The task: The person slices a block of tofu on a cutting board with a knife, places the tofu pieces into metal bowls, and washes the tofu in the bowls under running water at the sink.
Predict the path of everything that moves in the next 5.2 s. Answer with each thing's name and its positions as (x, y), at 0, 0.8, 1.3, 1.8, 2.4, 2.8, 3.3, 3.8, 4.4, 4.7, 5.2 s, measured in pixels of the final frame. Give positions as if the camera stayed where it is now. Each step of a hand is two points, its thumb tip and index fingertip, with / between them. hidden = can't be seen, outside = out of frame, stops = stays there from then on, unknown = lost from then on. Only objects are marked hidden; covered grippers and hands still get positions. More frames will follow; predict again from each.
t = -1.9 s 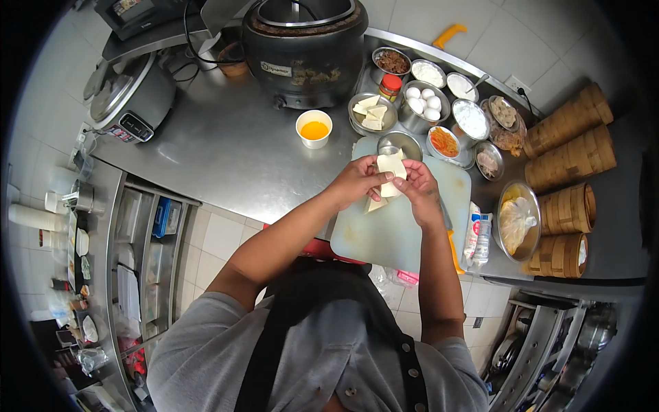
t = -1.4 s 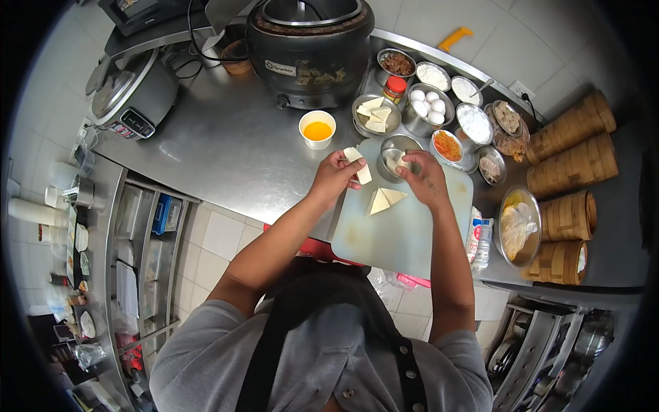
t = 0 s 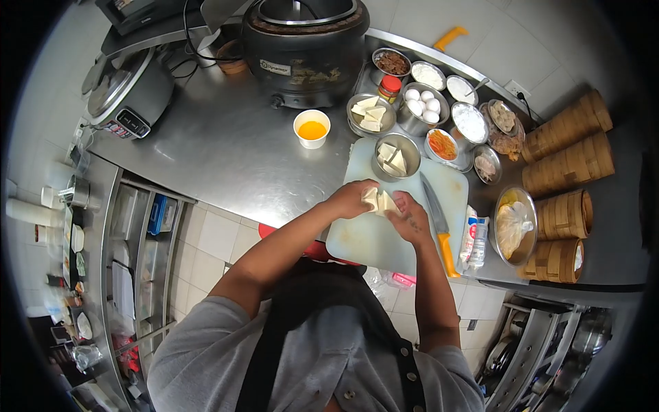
small deep metal bowl: (396, 157) (396, 157) (396, 157) (396, 157) (396, 157) (402, 158) (405, 191) stops
wide shallow metal bowl: (371, 114) (371, 114) (371, 114) (371, 114) (371, 114) (371, 114) (371, 112) (349, 188) (342, 222) (355, 224) (355, 226)
triangular tofu pieces: (371, 198) (363, 208) (352, 207) (376, 181) (400, 152) hidden hidden hidden hidden hidden hidden
triangular tofu pieces: (389, 203) (411, 157) (416, 152) hidden hidden hidden hidden hidden hidden hidden hidden
left hand: (370, 207)/(377, 184) (364, 212)/(363, 194) (353, 211)/(351, 193) (377, 180)/(375, 162) (405, 152)/(385, 141) (363, 133)/(358, 141) (362, 113)/(357, 115) (328, 186)/(329, 184) (325, 222)/(326, 218) (337, 230)/(336, 230) (340, 226)/(345, 201)
right hand: (388, 212)/(395, 195) (409, 157)/(419, 154) (409, 149)/(420, 148) (387, 177)/(384, 166) (428, 144)/(435, 136) (411, 175)/(408, 181) (423, 212)/(422, 218) (376, 206)/(381, 174) (361, 237)/(368, 227) (406, 190)/(410, 196) (361, 215)/(359, 201)

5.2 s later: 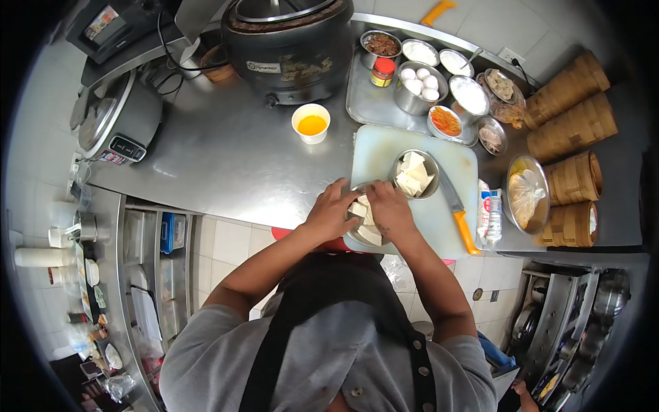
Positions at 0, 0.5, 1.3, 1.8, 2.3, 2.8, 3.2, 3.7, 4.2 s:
left hand: (355, 219)/(357, 193) (357, 221)/(358, 198) (367, 201)/(366, 190) (368, 210)/(372, 195) (365, 197)/(364, 183) (389, 174)/(397, 161) (354, 197)/(353, 185) (358, 222)/(361, 203) (356, 241)/(377, 238)
right hand: (375, 205)/(371, 191) (379, 215)/(378, 203) (404, 231)/(407, 224) (388, 222)/(389, 206) (387, 223)/(386, 209) (387, 220)/(383, 210) (388, 218)/(386, 209) (424, 191)/(435, 179) (390, 232)/(390, 213)

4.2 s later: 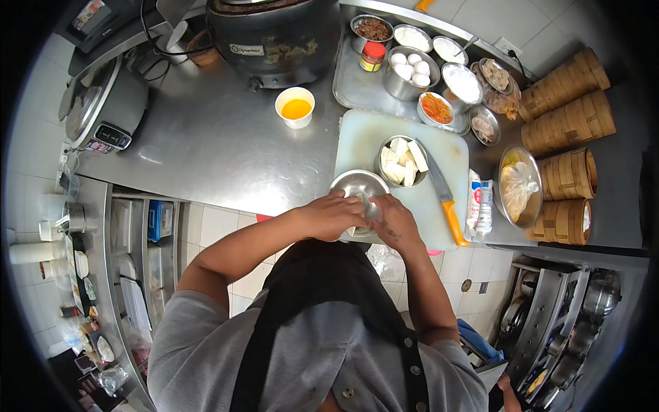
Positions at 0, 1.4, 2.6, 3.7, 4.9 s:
wide shallow metal bowl: (359, 196) (357, 198) (357, 206) (360, 208) (401, 103)
left hand: (338, 230)/(361, 226) (336, 200)/(340, 196) (334, 204)/(340, 201) (333, 210)/(339, 200) (377, 104)/(383, 98)
right hand: (374, 221)/(374, 201) (340, 224)/(357, 205) (362, 227)/(363, 206) (372, 221)/(365, 209) (429, 183)/(430, 185)

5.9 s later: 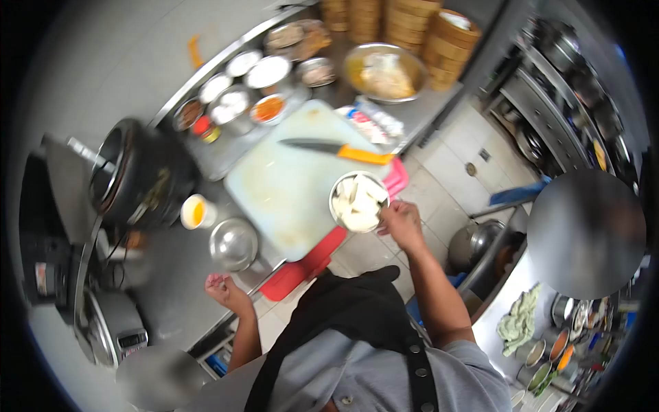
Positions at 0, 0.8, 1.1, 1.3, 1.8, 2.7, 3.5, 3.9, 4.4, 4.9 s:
small deep metal bowl: (359, 202) (534, 183) (565, 189) (566, 219) (561, 239) (570, 151) (539, 54) (507, 30) (499, 14) (504, 9)
tall metal cup of tofu cubes: hidden (533, 351) (533, 351) (533, 351) (533, 351) (574, 286) (564, 113) (557, 97) stops
left hand: (226, 273)/(212, 274) (531, 201)/(539, 173) (564, 197)/(569, 173) (563, 199)/(559, 197) (562, 225)/(558, 225) (565, 142)/(563, 144) (534, 50)/(534, 52) (508, 27)/(506, 29) (495, 8)/(496, 10) (497, 4)/(498, 5)
right hand: (382, 209)/(382, 218) (530, 201)/(527, 208) (556, 204)/(550, 211) (559, 232)/(556, 237) (564, 302)/(561, 301) (571, 297)/(567, 297) (568, 123)/(567, 124) (559, 104)/(559, 105) (564, 93)/(566, 98) (526, 23)/(526, 24)

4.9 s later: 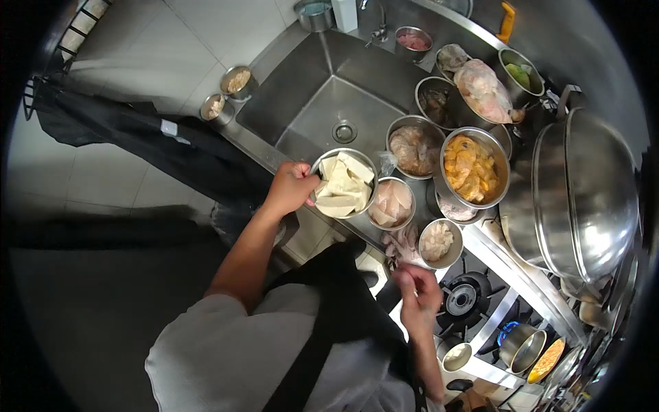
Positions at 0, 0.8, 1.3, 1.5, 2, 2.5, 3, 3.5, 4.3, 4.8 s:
small deep metal bowl: (343, 183) (355, 62) (360, 58) (354, 64) (356, 68) (359, 61) (361, 57) (357, 61) (360, 81) (419, 284)
left hand: (315, 177)/(310, 186) (365, 44)/(368, 49) (359, 48)/(368, 49) (352, 49)/(358, 53) (354, 62)/(356, 55) (358, 76)/(355, 67) (346, 44)/(357, 49) (343, 39)/(356, 48) (327, 71)/(332, 78) (319, 105)/(319, 103)
right hand: (405, 276)/(407, 269) (367, 83)/(362, 91) (367, 73)/(365, 77) (361, 79)/(360, 83) (363, 86)/(362, 91) (365, 67)/(372, 73) (373, 68)/(377, 76) (369, 80)/(365, 88) (368, 103)/(365, 114) (410, 305)/(399, 311)

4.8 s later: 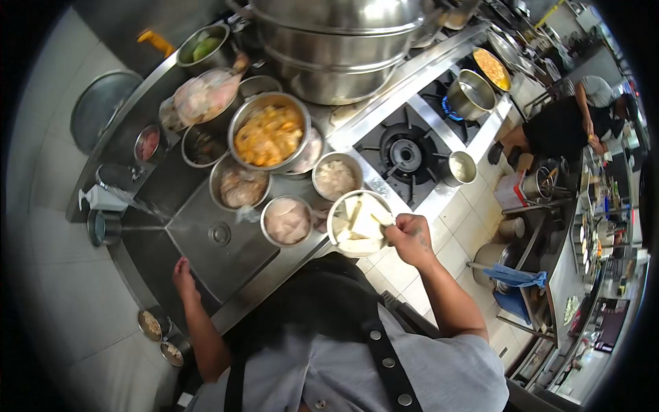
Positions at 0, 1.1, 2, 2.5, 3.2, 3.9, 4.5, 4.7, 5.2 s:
small deep metal bowl: (360, 224) (404, 200) stops
tall metal cup of tofu cubes: (458, 169) (458, 169) (467, 168) (195, 209) (154, 209) (181, 198) (168, 195) (158, 201) (155, 208)
left hand: (185, 259)/(184, 257) (217, 264)/(217, 262) (207, 272)/(206, 270) (141, 234)/(160, 222) (154, 210)/(151, 203) (184, 197)/(187, 188) (164, 202)/(169, 192) (146, 192)/(155, 188) (146, 201)/(149, 203)
right hand: (385, 228)/(389, 238) (410, 213)/(410, 221) (476, 176)/(473, 182) (205, 205)/(215, 203) (159, 206)/(170, 204) (160, 214)/(163, 211) (149, 219)/(152, 213) (156, 195)/(162, 190) (154, 201)/(158, 202)

